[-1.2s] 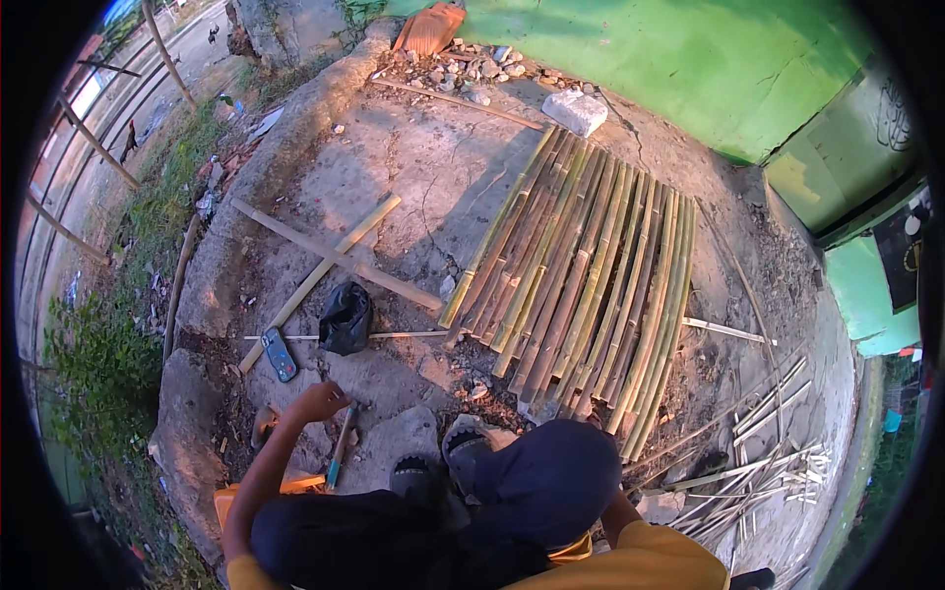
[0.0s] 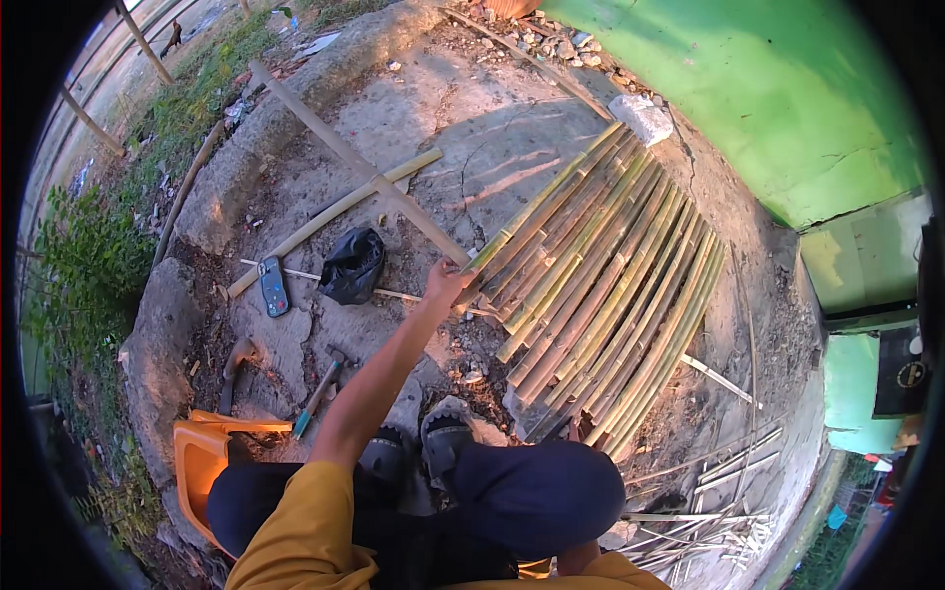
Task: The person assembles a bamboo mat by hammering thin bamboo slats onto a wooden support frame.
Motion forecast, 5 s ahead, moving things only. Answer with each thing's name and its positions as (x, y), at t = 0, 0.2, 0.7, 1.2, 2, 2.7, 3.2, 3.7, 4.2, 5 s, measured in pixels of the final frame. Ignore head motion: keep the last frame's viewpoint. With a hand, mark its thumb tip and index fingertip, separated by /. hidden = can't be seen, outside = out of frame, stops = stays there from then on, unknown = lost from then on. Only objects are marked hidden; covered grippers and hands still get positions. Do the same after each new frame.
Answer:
flat grey concrete chunk: hidden hidden (608, 457) (519, 424) (484, 350) (465, 313) stops
left hand: (477, 266)/(463, 260) (478, 261)/(462, 253) (483, 263)/(466, 255) (483, 266)/(470, 258) (482, 309)/(474, 297) (481, 335)/(473, 326) (470, 343)/(461, 340) (477, 346)/(472, 341) (445, 331)/(441, 325) (332, 385)/(321, 375)
right hand: (568, 453)/(578, 454) (573, 449)/(582, 452) (630, 467)/(636, 467) (565, 427)/(557, 417) (512, 341)/(510, 337) (503, 389)/(501, 379) (504, 372)/(503, 364) (491, 343)/(490, 331) (480, 325)/(479, 317) (360, 270)/(364, 269)

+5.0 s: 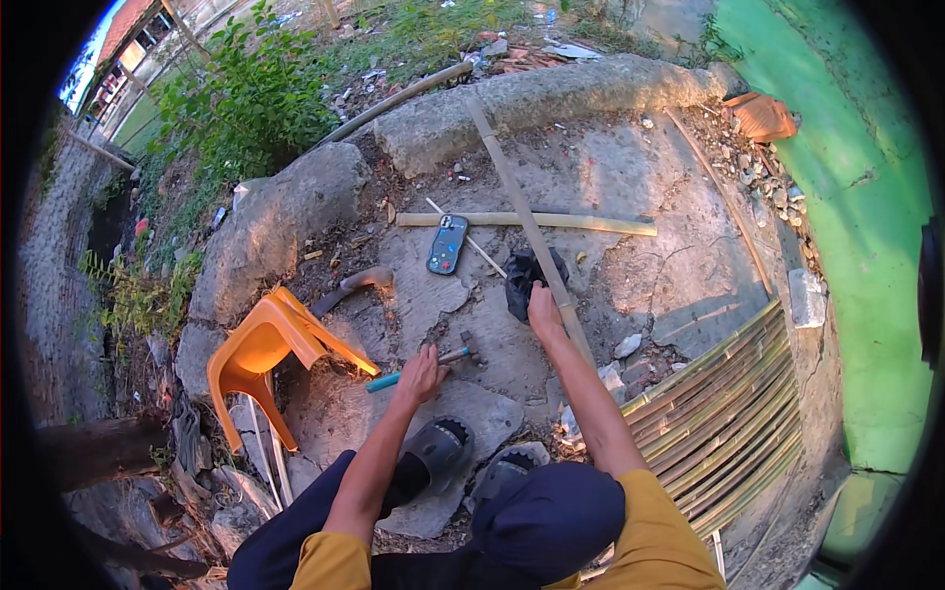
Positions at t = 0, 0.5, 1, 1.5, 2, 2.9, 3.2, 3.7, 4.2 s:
hammer with teal grip: (425, 366) (418, 352) (433, 335) (489, 329) (598, 391) (592, 394) (597, 400) (602, 402) (609, 401)
left hand: (442, 364)/(437, 348) (428, 349)/(422, 343) (424, 335)/(420, 332) (522, 306)/(511, 307) (596, 402)/(592, 386) (591, 416)/(588, 395) (594, 420)/(590, 403) (598, 413)/(597, 396) (603, 415)/(601, 399)
right hand: (535, 286)/(538, 286) (525, 290)/(526, 287) (513, 282)/(514, 277) (542, 317)/(558, 297) (592, 412)/(604, 401) (618, 416)/(627, 413) (617, 417)/(627, 418) (613, 420)/(624, 418) (620, 421)/(634, 422)

